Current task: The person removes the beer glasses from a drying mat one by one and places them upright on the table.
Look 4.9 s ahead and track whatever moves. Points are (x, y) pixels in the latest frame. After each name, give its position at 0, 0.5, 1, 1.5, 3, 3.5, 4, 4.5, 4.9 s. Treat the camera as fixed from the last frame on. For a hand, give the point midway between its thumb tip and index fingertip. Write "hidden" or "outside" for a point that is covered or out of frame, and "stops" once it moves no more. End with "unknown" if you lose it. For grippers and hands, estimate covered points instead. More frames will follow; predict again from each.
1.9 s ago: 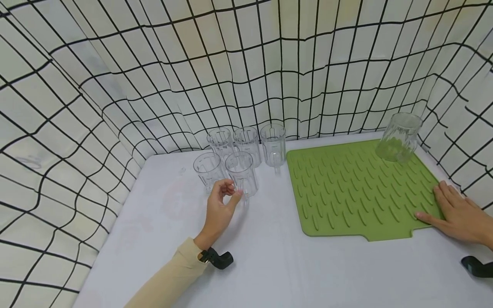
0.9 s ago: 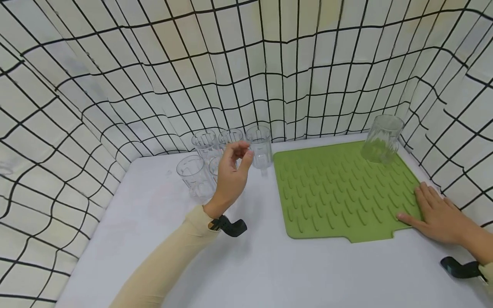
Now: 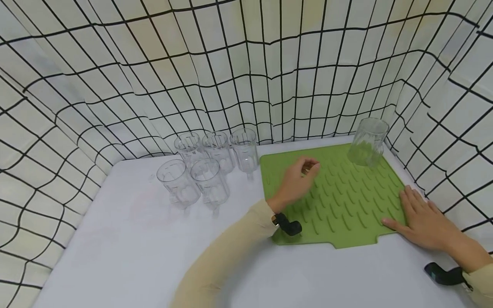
clear glass beer mug: (368, 143) (368, 143) (368, 143) (368, 143) (380, 150) (374, 153) (363, 157) (340, 160) (327, 160)
left hand: (309, 164) (341, 160) (360, 157) (367, 157) (363, 169) (354, 173) (339, 177) (317, 179) (306, 183)

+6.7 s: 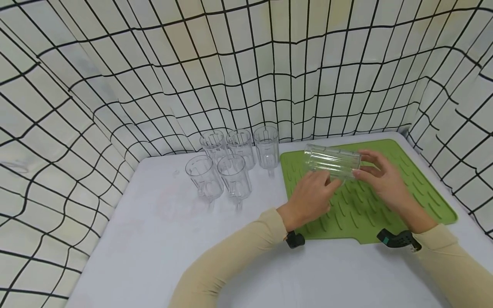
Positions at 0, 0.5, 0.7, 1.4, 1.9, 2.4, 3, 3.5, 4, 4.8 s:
clear glass beer mug: (334, 162) (335, 160) (335, 157) (338, 148) (337, 150) (335, 150) (331, 150) (319, 149) (305, 158) (282, 171)
left hand: (321, 190) (321, 185) (321, 177) (303, 166) (308, 166) (308, 168) (302, 165) (297, 167) (290, 177) (269, 189)
right hand: (344, 162) (345, 160) (346, 157) (351, 149) (349, 153) (347, 154) (348, 153) (366, 161) (379, 181) (386, 200)

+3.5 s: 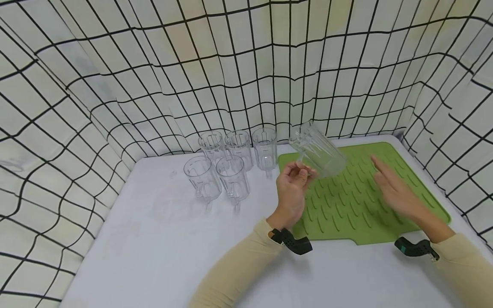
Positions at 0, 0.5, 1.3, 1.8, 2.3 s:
clear glass beer mug: (318, 151) (304, 159) (281, 172) (272, 175) (267, 177)
left hand: (296, 168) (289, 178) (268, 190) (260, 193) (256, 196)
right hand: (363, 162) (375, 183) (382, 201) (382, 203) unknown

